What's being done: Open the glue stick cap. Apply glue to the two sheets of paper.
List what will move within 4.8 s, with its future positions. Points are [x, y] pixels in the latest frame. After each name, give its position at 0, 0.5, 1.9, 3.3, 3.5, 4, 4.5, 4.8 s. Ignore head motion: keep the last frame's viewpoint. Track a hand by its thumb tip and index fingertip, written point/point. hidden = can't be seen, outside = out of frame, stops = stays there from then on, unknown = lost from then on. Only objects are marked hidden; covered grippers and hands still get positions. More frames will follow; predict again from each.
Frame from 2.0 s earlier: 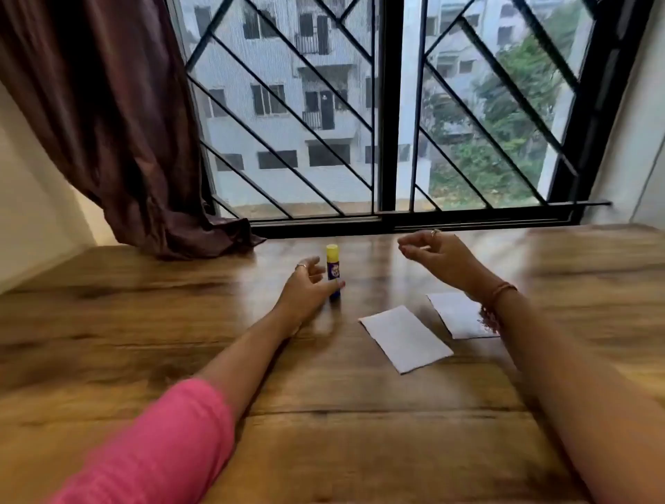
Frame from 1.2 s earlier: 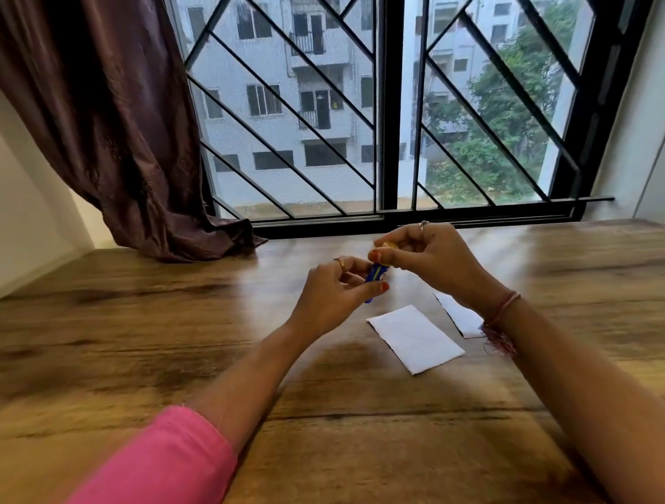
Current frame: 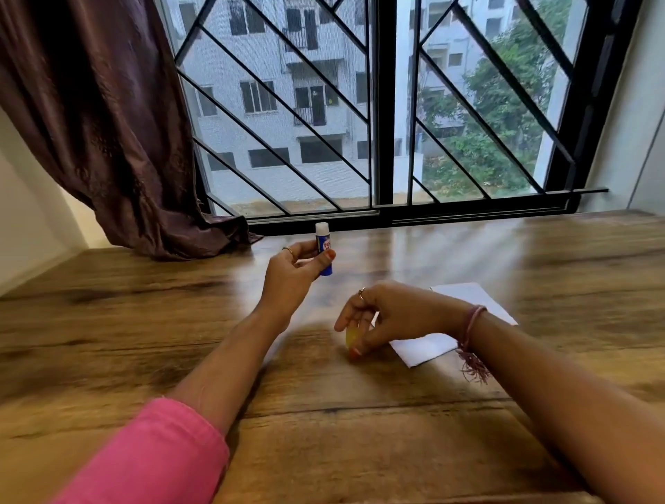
blue glue stick: [324, 249] [341, 250] [345, 251] [352, 257] [349, 254] [355, 257] stops
left hand: [331, 253]/[324, 243] [345, 253]/[342, 246] [348, 255]/[352, 252] [357, 262]/[359, 256] [354, 261]/[352, 252] [357, 263]/[358, 255] stops
right hand: [352, 349]/[337, 326] [346, 285]/[361, 270] [349, 270]/[339, 281] [358, 280]/[342, 288] [347, 285]/[346, 287] [360, 280]/[348, 289] [351, 288]/[353, 291] [353, 289]/[348, 292]

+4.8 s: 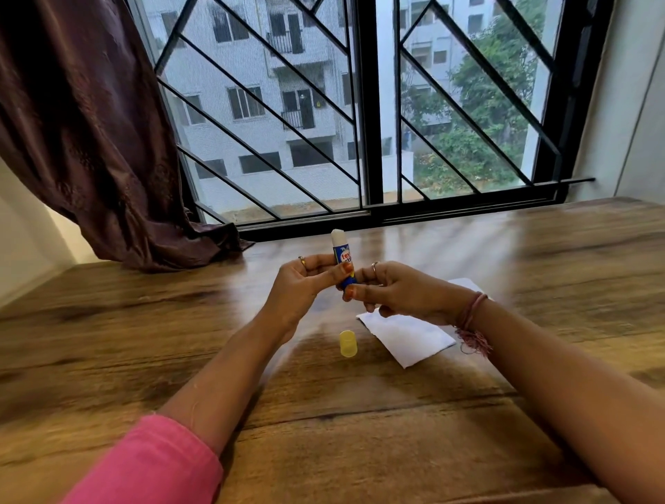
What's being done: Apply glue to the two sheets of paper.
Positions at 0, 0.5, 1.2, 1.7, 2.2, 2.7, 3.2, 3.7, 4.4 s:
blue glue stick: [344, 260] [343, 259] [345, 258] [345, 260] [348, 255] [385, 256] [481, 281] [491, 291] [487, 287]
white paper sheet: [405, 336] [405, 336] [405, 336] [405, 336] [405, 336] [405, 336] [408, 333] [448, 378] [448, 383]
left hand: [347, 267]/[348, 259] [347, 267]/[349, 260] [346, 265]/[348, 256] [346, 266]/[350, 258] [347, 259]/[353, 254] [380, 332]/[385, 330] [400, 360]/[407, 330] [441, 428]/[431, 407] [403, 402]/[422, 376]
right hand: [345, 291]/[340, 294] [346, 290]/[341, 295] [345, 296]/[341, 279] [348, 281]/[346, 261] [355, 268]/[346, 245] [388, 266]/[382, 253] [497, 290]/[476, 276] [485, 285]/[474, 293] [484, 295]/[467, 291]

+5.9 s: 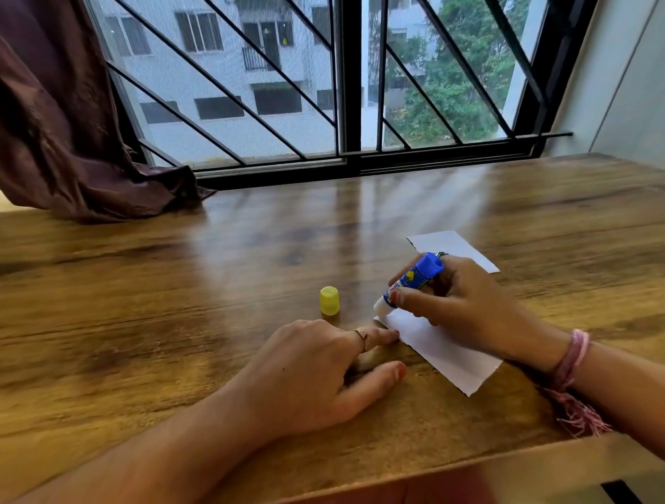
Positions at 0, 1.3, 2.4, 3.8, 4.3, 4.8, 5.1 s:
blue glue stick: [409, 284] [416, 278] [423, 274] [431, 267] [430, 270] [438, 263] [439, 261]
left hand: [409, 363]/[413, 314] [406, 360]/[413, 318] [404, 358]/[412, 318] [422, 381]/[427, 330] stops
right hand: [388, 292]/[384, 299] [395, 287]/[385, 293] [402, 282]/[404, 288] [412, 273]/[417, 277] [412, 276]/[418, 280] [418, 269]/[433, 272] [418, 268]/[435, 271]

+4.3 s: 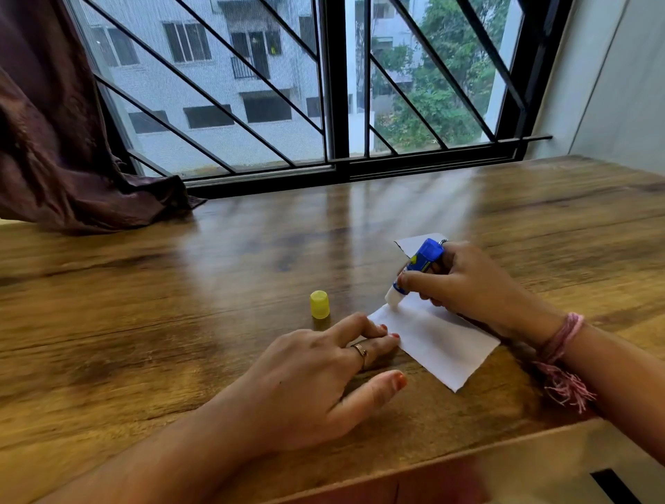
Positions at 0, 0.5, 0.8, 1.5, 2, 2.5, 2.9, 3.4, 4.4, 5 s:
blue glue stick: [416, 271] [424, 264] [424, 263] [430, 261] [432, 261] [447, 235] [453, 234] [468, 272] [464, 278] [467, 286]
white paper sheet: [433, 337] [433, 337] [433, 337] [433, 337] [433, 337] [437, 340] [422, 355] [421, 354] [412, 350] [412, 350]
left hand: [406, 377]/[414, 330] [407, 376]/[413, 329] [406, 377]/[415, 329] [407, 376]/[414, 329] [407, 373]/[415, 329] [406, 371]/[414, 334] [391, 358]/[390, 343] [428, 372]/[405, 339] [411, 357]/[413, 331] [412, 357]/[411, 320]
right hand: [398, 278]/[405, 282] [405, 271]/[420, 273] [405, 270]/[421, 272] [410, 270]/[425, 271] [410, 268]/[425, 270] [429, 240]/[430, 248] [445, 228]/[427, 232] [461, 278]/[443, 270] [446, 283]/[449, 284] [447, 291]/[447, 291]

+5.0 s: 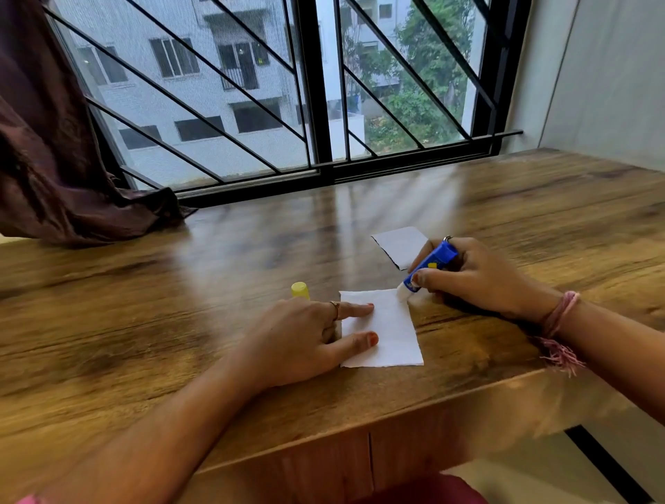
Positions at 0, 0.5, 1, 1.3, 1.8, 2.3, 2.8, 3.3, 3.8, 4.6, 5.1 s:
blue glue stick: [428, 269] [429, 271] [430, 277] [430, 282] [432, 293] [433, 300] [434, 305] [431, 307] [431, 310] [458, 234] [454, 239]
left hand: [376, 331]/[379, 302] [374, 330]/[379, 300] [377, 331]/[380, 299] [376, 331]/[380, 301] [377, 331]/[381, 299] [378, 331]/[380, 298] [379, 332]/[380, 297] [376, 333]/[377, 303] [374, 332]/[376, 301] [366, 307]/[344, 314] [357, 347]/[385, 331]
right hand: [410, 275]/[411, 275] [410, 275]/[412, 275] [414, 282]/[412, 281] [416, 287]/[414, 289] [417, 296]/[415, 299] [418, 307]/[417, 307] [422, 312]/[418, 313] [420, 315]/[416, 314] [419, 316]/[412, 315] [449, 235]/[436, 236] [444, 239]/[431, 238]

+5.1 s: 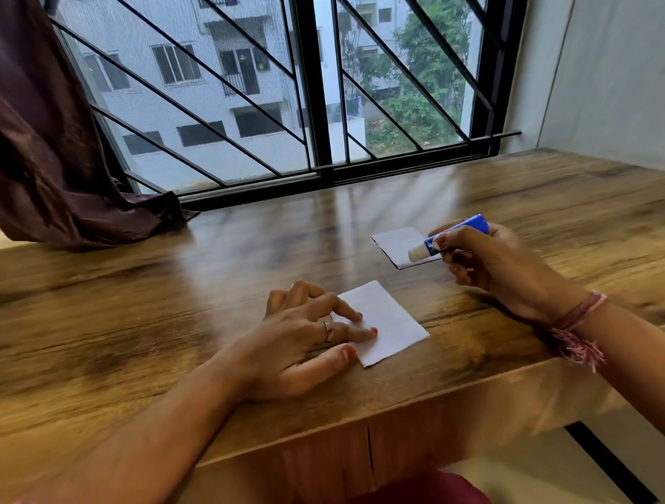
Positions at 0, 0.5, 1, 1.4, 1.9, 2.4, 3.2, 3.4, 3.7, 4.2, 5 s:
blue glue stick: [449, 238] [458, 277] [440, 280] [440, 282] [436, 293] [435, 291] [423, 310] [419, 317] [420, 319] [438, 295] [472, 255]
left hand: [355, 344]/[383, 328] [355, 341]/[381, 313] [350, 324]/[377, 316] [350, 321]/[376, 316] [349, 321]/[375, 315] [351, 319]/[374, 314] [350, 318]/[374, 313] [351, 317]/[374, 312] [350, 318]/[373, 312] [350, 316]/[374, 314] [347, 331]/[368, 332]
right hand: [439, 238]/[426, 237] [439, 281]/[436, 277] [419, 286]/[430, 289] [418, 289]/[429, 292] [411, 302]/[420, 307] [408, 299]/[416, 301] [404, 322]/[401, 317] [403, 330]/[397, 325] [402, 332]/[398, 325] [417, 307]/[410, 302] [454, 253]/[452, 257]

